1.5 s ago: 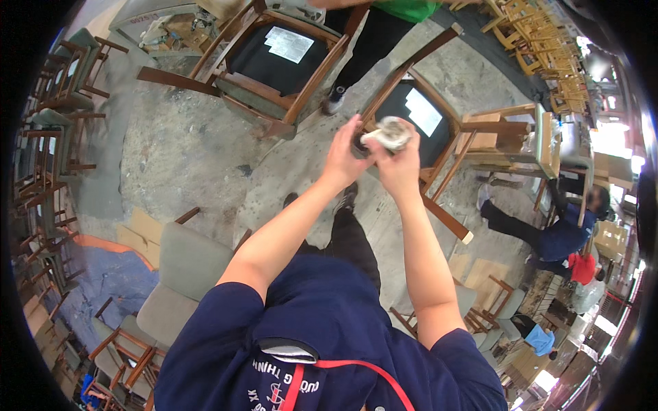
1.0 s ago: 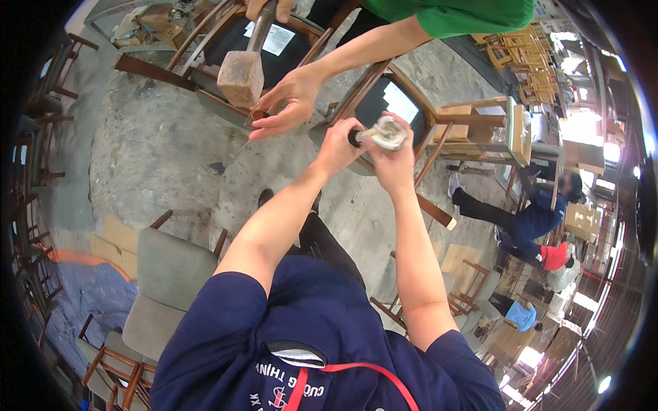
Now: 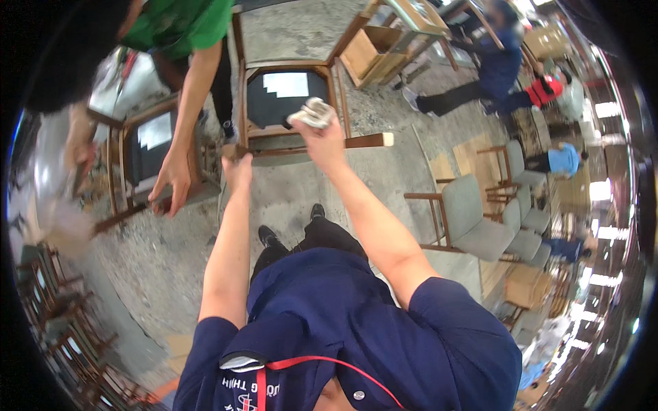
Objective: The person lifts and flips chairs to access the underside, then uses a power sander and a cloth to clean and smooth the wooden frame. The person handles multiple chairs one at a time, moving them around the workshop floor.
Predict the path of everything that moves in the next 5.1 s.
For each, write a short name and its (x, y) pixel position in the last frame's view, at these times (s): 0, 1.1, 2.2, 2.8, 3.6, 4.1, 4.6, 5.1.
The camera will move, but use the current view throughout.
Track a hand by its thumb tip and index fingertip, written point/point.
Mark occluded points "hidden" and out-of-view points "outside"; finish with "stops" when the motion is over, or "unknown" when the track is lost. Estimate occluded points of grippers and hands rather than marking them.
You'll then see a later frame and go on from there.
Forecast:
white cloth-wrapped applicator with dark tip: (313, 114) (401, 130) (407, 145) (397, 125) (389, 122) (408, 128) (411, 129) (408, 139)
left hand: (253, 150)/(239, 148) (378, 149)/(377, 135) (375, 153)/(373, 139) (380, 149)/(375, 137) (375, 154)/(371, 138) (372, 152)/(370, 133) (368, 151)/(367, 134) (361, 148)/(364, 135)
right hand: (298, 121)/(310, 107) (394, 132)/(400, 127) (395, 148)/(397, 142) (385, 136)/(395, 114) (389, 123)/(390, 116) (392, 133)/(400, 121) (395, 136)/(405, 115) (396, 143)/(404, 120)

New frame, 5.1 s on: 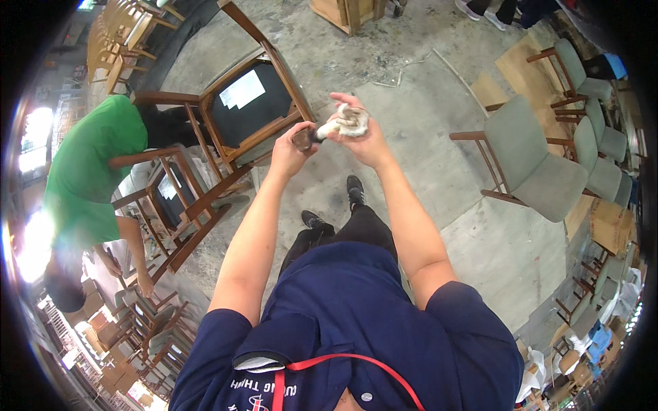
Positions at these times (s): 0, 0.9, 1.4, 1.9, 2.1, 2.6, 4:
white cloth-wrapped applicator with dark tip: (345, 122) (408, 110) (398, 112) (292, 154) (230, 256) (190, 353) (136, 214)
left hand: (318, 143)/(315, 125) (322, 130)/(308, 117) (305, 109)/(303, 101) (267, 193)/(268, 188) (261, 278)/(262, 275) (286, 338)/(291, 335) (142, 303)/(144, 302)
right hand: (325, 139)/(331, 99) (386, 110)/(393, 96) (380, 112)/(388, 103) (274, 176)/(274, 157) (235, 267)/(218, 260) (199, 356)/(194, 354) (137, 217)/(137, 213)

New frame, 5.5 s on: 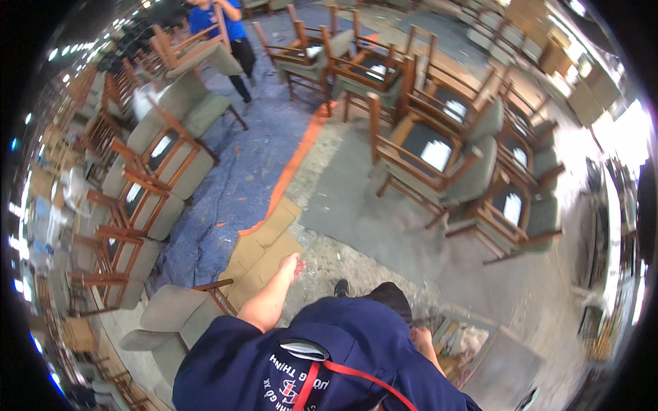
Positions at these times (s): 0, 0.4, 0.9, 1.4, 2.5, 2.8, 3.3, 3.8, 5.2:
wooden chair with grey-green upholstery: (197, 51) (197, 51) (197, 51) (197, 51) (179, 83) (169, 67) (185, 96) (231, 198) outside
left hand: (309, 245)/(311, 250) (303, 202)/(304, 209) (222, 144)/(226, 148) (205, 115)/(208, 119) (189, 112)/(188, 121) (195, 78)/(192, 90) (187, 54)/(187, 65) (159, 38)/(146, 62) (535, 409)/outside
right hand: (412, 324)/(412, 323) (399, 239)/(396, 241) (316, 134)/(318, 134) (291, 144)/(293, 146) (209, 190)/(215, 196) (182, 201)/(186, 210) (183, 221)/(185, 229) (228, 252)/(229, 255) outside

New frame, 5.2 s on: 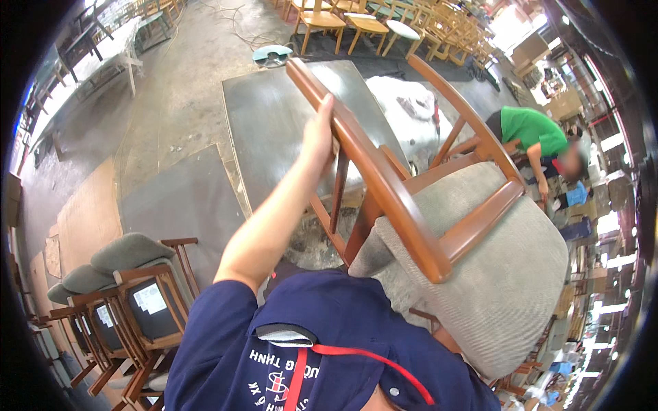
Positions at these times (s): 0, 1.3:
wooden chair with grey-green upholstery: (427, 211) (347, 63)
left hand: (324, 100)/(334, 109) (284, 93)/(269, 100)
right hand: (432, 253)/(444, 250) (413, 76)/(410, 87)

